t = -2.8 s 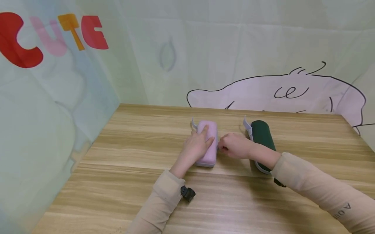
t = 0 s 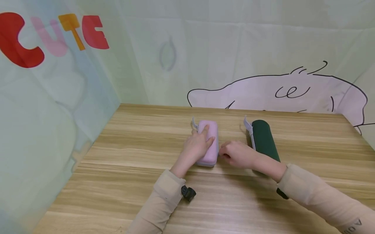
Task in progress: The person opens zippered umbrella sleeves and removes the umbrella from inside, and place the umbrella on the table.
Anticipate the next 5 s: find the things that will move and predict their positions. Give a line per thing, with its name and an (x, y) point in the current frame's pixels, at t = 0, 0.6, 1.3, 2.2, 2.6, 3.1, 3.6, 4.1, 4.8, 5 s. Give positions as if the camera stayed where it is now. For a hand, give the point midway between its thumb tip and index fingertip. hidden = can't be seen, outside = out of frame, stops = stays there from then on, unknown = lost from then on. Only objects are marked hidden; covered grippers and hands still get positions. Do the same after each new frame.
right hand: (215, 157) (216, 157) (217, 157) (217, 161) (216, 162) (216, 163) (216, 164) stops

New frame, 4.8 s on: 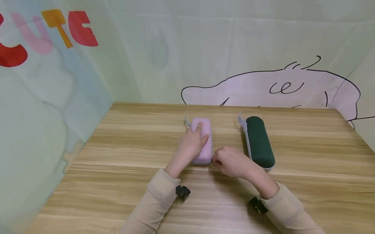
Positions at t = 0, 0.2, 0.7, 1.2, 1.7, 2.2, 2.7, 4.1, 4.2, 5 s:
left hand: (197, 128) (197, 128) (197, 128) (197, 128) (200, 129) (197, 137) (194, 141) stops
right hand: (213, 164) (212, 164) (211, 165) (210, 166) (209, 167) (209, 166) (213, 164) (221, 160) stops

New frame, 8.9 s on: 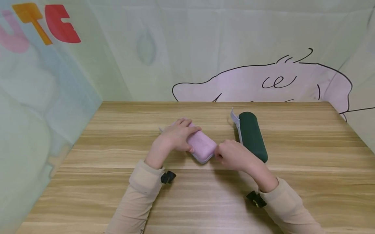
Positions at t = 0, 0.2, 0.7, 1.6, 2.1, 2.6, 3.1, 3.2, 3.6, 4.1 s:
right hand: (215, 156) (214, 158) (214, 158) (215, 158) (214, 159) (214, 159) (213, 159) (213, 159) (213, 161) (210, 162)

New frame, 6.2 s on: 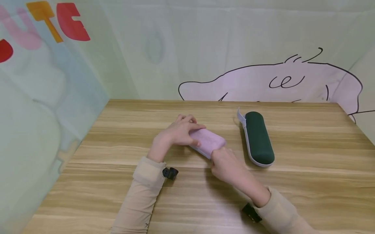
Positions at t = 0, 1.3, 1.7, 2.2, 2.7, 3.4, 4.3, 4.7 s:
right hand: (210, 164) (205, 164) (204, 165) (203, 165) (201, 165) (199, 164) (197, 164) (196, 163)

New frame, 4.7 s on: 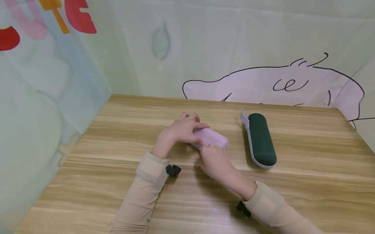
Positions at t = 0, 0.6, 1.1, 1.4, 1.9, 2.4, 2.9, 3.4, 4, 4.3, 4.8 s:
right hand: (198, 162) (198, 160) (197, 161) (196, 161) (194, 160) (192, 158) (191, 158) (190, 156) (187, 154) stops

